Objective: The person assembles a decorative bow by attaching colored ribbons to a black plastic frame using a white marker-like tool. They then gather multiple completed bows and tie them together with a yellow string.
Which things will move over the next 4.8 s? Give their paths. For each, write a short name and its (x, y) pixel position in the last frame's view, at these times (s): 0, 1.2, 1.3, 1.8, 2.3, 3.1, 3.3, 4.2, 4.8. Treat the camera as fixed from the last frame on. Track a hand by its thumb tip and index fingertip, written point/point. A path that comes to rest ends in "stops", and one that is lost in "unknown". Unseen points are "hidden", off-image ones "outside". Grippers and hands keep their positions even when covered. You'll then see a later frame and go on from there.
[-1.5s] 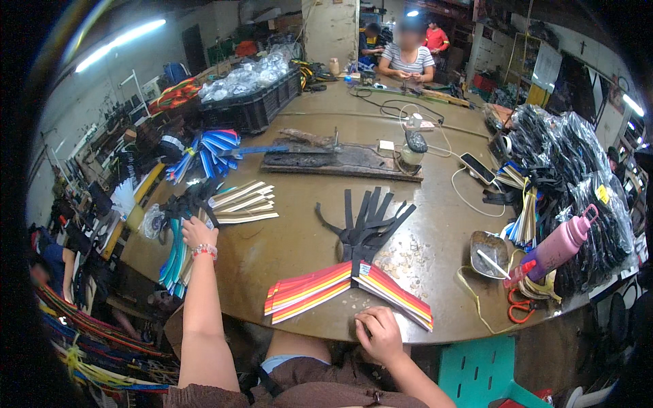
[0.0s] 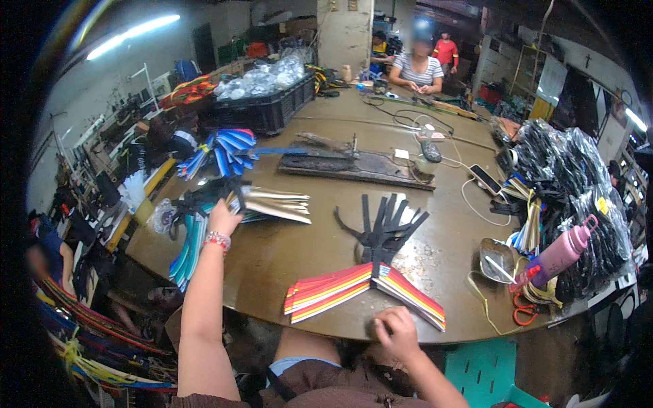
tan and white strap stack: (250, 202) (343, 334) (346, 334) (399, 193) (383, 256) stops
teal and white strap stack: (194, 233) (194, 233) (194, 233) (194, 233) (194, 233) (199, 212) (202, 214) (208, 194) (203, 210)
left hand: (241, 216)/(226, 206) (333, 350)/(320, 321) (334, 360)/(328, 323) (356, 226)/(338, 201) (347, 258)/(336, 227) (202, 224)/(179, 217) (205, 227)/(185, 218) (200, 211)/(185, 205) (194, 220)/(178, 212)
right hand: (376, 320)/(378, 316) (337, 359)/(346, 321) (345, 358)/(350, 322) (432, 245)/(455, 216) (387, 306)/(406, 265) (366, 325)/(373, 304) (366, 326)/(371, 309) stops

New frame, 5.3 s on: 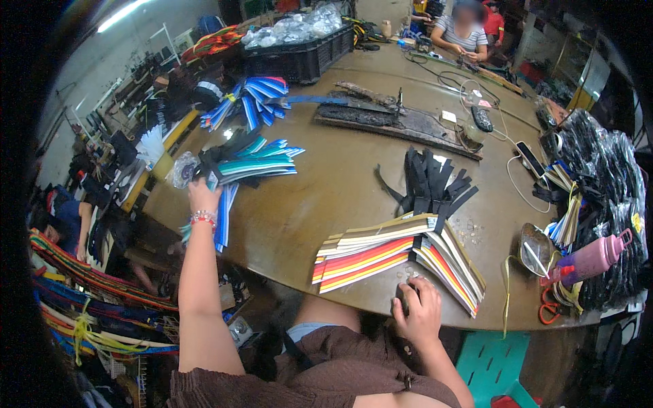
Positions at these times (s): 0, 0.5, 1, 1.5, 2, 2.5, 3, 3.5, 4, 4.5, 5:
teal and white strap stack: (222, 171) (226, 169) (266, 105) (331, 134) (230, 177) (239, 163) (425, 243) (475, 143) (419, 243) stops
left hand: (220, 188)/(202, 178) (223, 180)/(208, 168) (251, 124)/(248, 101) (293, 158)/(308, 121) (224, 195)/(212, 183) (224, 174)/(214, 158) (382, 264)/(380, 214) (435, 170)/(431, 133) (408, 256)/(405, 207) (249, 186)/(221, 169) (230, 178)/(211, 172)
right hand: (397, 301)/(404, 286) (399, 301)/(405, 288) (455, 262)/(449, 241) (474, 180)/(436, 178) (402, 309)/(402, 295) (399, 299)/(398, 290) (406, 298)/(446, 222) (491, 217)/(508, 159) (434, 281)/(459, 246) (407, 311)/(413, 297) (457, 309)/(467, 301)

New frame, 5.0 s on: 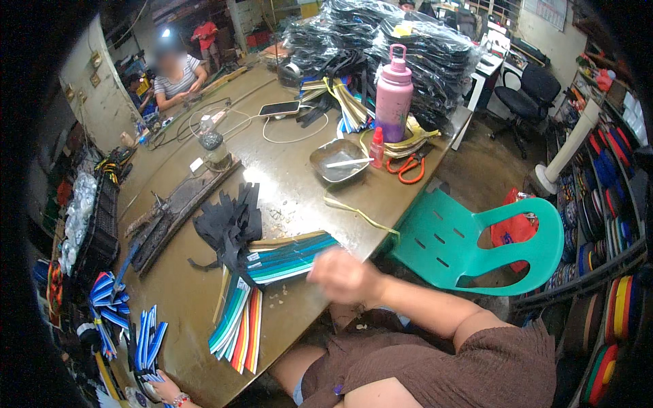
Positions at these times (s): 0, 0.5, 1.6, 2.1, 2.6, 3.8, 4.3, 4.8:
bunch of yellowish Y-shaped templates: (410, 141) (414, 142) (382, 271) (378, 312) (292, 259) (310, 278) (303, 297) (183, 353)
left hand: (158, 371)/(149, 381) (162, 373)/(151, 383) (283, 293)/(310, 291) (360, 333)/(374, 321) (305, 291)/(303, 277) (315, 311)/(304, 289) (300, 327)/(278, 303) (197, 374)/(195, 362)
right hand: (328, 275)/(323, 265) (429, 125)/(435, 133) (385, 218)/(382, 231) (364, 246)/(351, 268) (331, 299)/(326, 284) (330, 306)/(314, 297) (323, 317)/(313, 310) (293, 324)/(290, 320)

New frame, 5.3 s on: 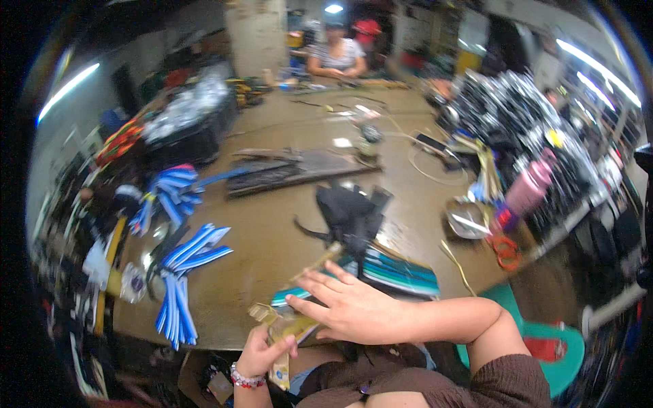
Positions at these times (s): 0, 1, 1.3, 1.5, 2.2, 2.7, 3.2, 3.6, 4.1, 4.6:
blue and white strap stack: (175, 270) (174, 271) (183, 271) (185, 273) (283, 235) (329, 146) (348, 159) (352, 257) stops
bunch of yellowish Y-shaped templates: (286, 326) (514, 236) stops
yellow string: (457, 265) (457, 265) (457, 265) (457, 265) (457, 265) (457, 265) (457, 265) (457, 265) (459, 248) (345, 364)
left hand: (288, 335)/(291, 326) (182, 277)/(156, 276) (193, 287)/(175, 284) (194, 288)/(178, 285) (281, 257)/(258, 226) (329, 178)/(309, 149) (340, 198)/(312, 157) (342, 287)/(320, 252) (335, 277)/(310, 233) (309, 382)/(307, 367)
right hand: (325, 332)/(292, 296) (527, 241)/(522, 240) (543, 253)/(539, 244) (537, 233)/(534, 222) (297, 273)/(291, 192) (354, 200)/(346, 119) (398, 202)/(394, 157) (379, 298)/(383, 248) (455, 259)/(456, 257) (384, 365)/(379, 354)

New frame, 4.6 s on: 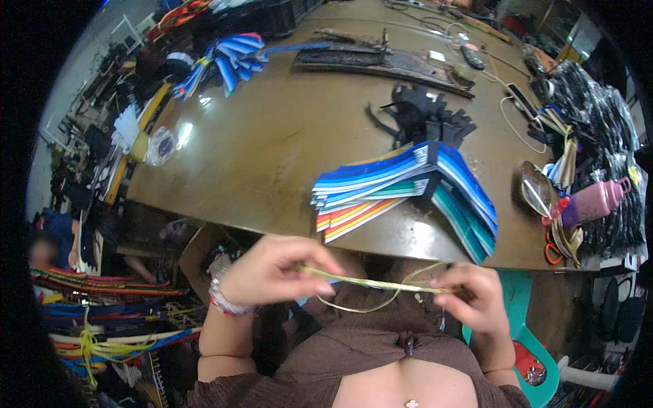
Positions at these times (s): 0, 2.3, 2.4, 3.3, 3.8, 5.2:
red, orange and yellow strap stack: (362, 214) (285, 240) (284, 245) (460, 216) (443, 224) (452, 232)
tan and white strap stack: hidden (345, 202) (346, 202) (377, 217) (399, 227) (395, 236)
teal and white strap stack: (428, 188) (385, 294) (387, 297) (392, 298) hidden (401, 294)
blue and white strap stack: (428, 161) (379, 240) (381, 241) (369, 252) (359, 260) (363, 254)
yellow string: (377, 285) (380, 262) (381, 264) (387, 214) (409, 218) (412, 215)
left hand: (330, 294)/(335, 273) (370, 268)/(364, 276) (372, 269)/(367, 276) (417, 257)/(417, 262) (397, 316)/(407, 299) (395, 207)/(399, 205)
right hand: (424, 303)/(425, 287) (422, 260)/(416, 264) (422, 262)/(415, 266) (386, 224)/(387, 218) (418, 219)/(422, 214) (418, 229)/(423, 227)

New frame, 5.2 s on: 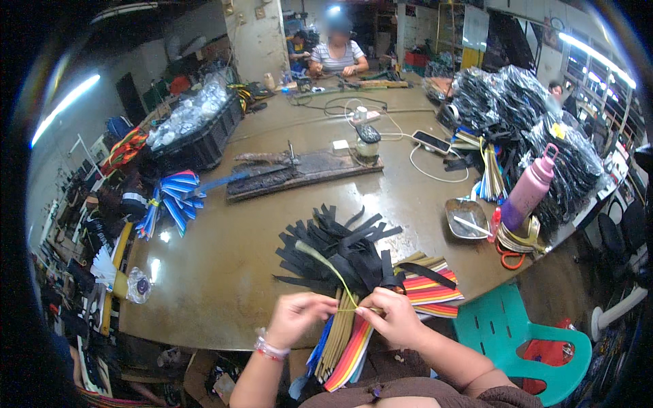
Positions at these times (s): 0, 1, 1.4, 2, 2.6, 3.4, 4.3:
red, orange and yellow strap stack: (383, 306) (396, 297) (387, 301) (387, 313) stops
tan and white strap stack: (342, 324) (343, 344) (353, 302) (396, 278) (398, 272) (397, 275) (353, 318)
blue and white strap stack: (320, 347) (323, 358) (325, 360) (333, 373) (335, 366) (334, 369) (331, 361)
yellow string: (349, 304) (348, 306) (362, 315) (371, 326) (370, 320) (363, 323) (362, 330)
left hand: (329, 304)/(335, 300) (351, 329)/(358, 328) (356, 331)/(352, 323) (373, 335)/(370, 330) (362, 332)/(365, 325) (359, 337)/(354, 329) (334, 333)/(327, 331)
right hand: (358, 313)/(363, 309) (354, 317)/(355, 323) (366, 316)/(373, 314) (367, 336)/(369, 329) (373, 324)/(374, 328) (364, 330)/(363, 335) (383, 342)/(391, 332)

